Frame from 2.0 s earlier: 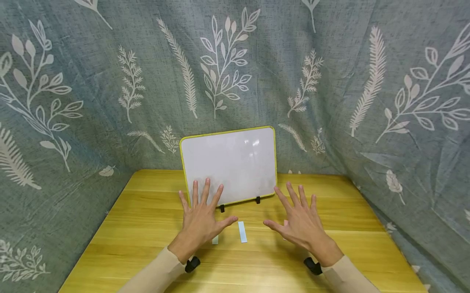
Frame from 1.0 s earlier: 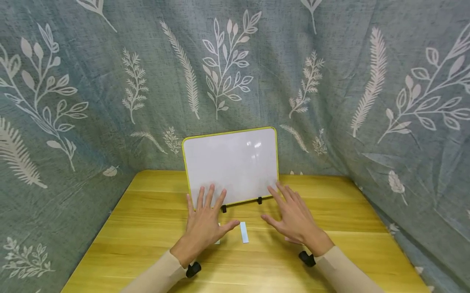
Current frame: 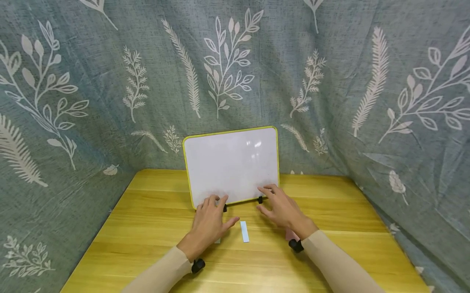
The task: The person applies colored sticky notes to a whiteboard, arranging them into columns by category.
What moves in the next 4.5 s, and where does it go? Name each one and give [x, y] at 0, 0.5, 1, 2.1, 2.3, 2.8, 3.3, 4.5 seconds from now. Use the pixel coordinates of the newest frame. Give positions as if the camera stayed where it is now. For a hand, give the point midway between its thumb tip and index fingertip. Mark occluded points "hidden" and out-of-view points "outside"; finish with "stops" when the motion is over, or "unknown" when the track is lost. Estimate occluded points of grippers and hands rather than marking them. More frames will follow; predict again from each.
yellow-framed whiteboard on black stand: [232, 167] [232, 167] [232, 166] [234, 167] [237, 167] [242, 168] stops
right hand: [262, 195] [263, 197] [263, 197] [264, 198] [265, 199] [267, 202] [269, 204] [266, 206]

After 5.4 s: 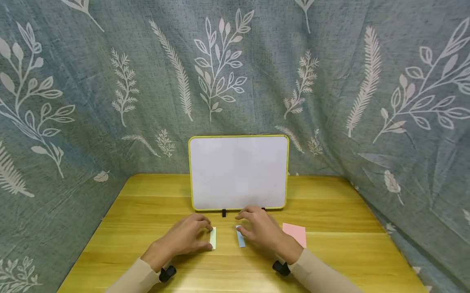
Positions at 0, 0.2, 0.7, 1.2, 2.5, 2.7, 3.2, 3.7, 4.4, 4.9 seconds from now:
right hand: [242, 221] [238, 223] [227, 231] [222, 237] [220, 238] [220, 238] [219, 241] [219, 239] [219, 239] [221, 236]

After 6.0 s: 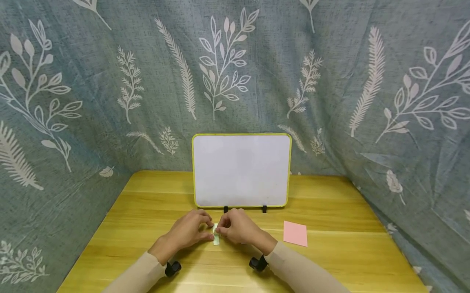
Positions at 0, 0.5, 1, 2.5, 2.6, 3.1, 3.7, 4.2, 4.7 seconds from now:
light green sticky note strip: [215, 230] [215, 228] [216, 226] [217, 219] [217, 218] [219, 214] [221, 194] [221, 179] [220, 167]
left hand: [220, 230] [220, 230] [220, 230] [220, 229] [220, 229] [221, 228] [222, 230] [224, 232] [219, 207]
right hand: [223, 228] [223, 223] [223, 219] [225, 209] [225, 208] [227, 203] [232, 191] [233, 180] [231, 170]

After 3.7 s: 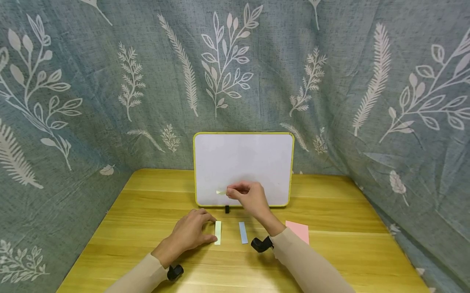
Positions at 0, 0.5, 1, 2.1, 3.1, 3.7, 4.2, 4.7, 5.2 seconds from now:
light green sticky note strip: [222, 192] [222, 177] [221, 165] [214, 151] [213, 147] [212, 148] stops
left hand: [222, 228] [224, 229] [220, 205] [207, 142] [212, 136] [214, 136] [216, 136] stops
right hand: [233, 189] [234, 178] [232, 168] [221, 155] [218, 151] [217, 153] [216, 153] [216, 155] [216, 157]

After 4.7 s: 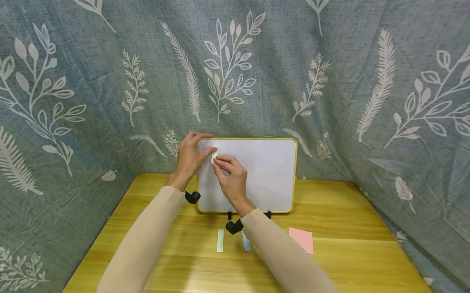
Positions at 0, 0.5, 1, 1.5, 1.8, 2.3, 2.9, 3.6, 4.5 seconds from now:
left hand: [220, 142] [222, 143] [222, 142] [223, 141] [222, 140] [220, 140] [221, 143] [215, 152] [227, 204]
right hand: [219, 161] [219, 163] [219, 163] [219, 164] [219, 164] [221, 166] [225, 169] [233, 184] [243, 207]

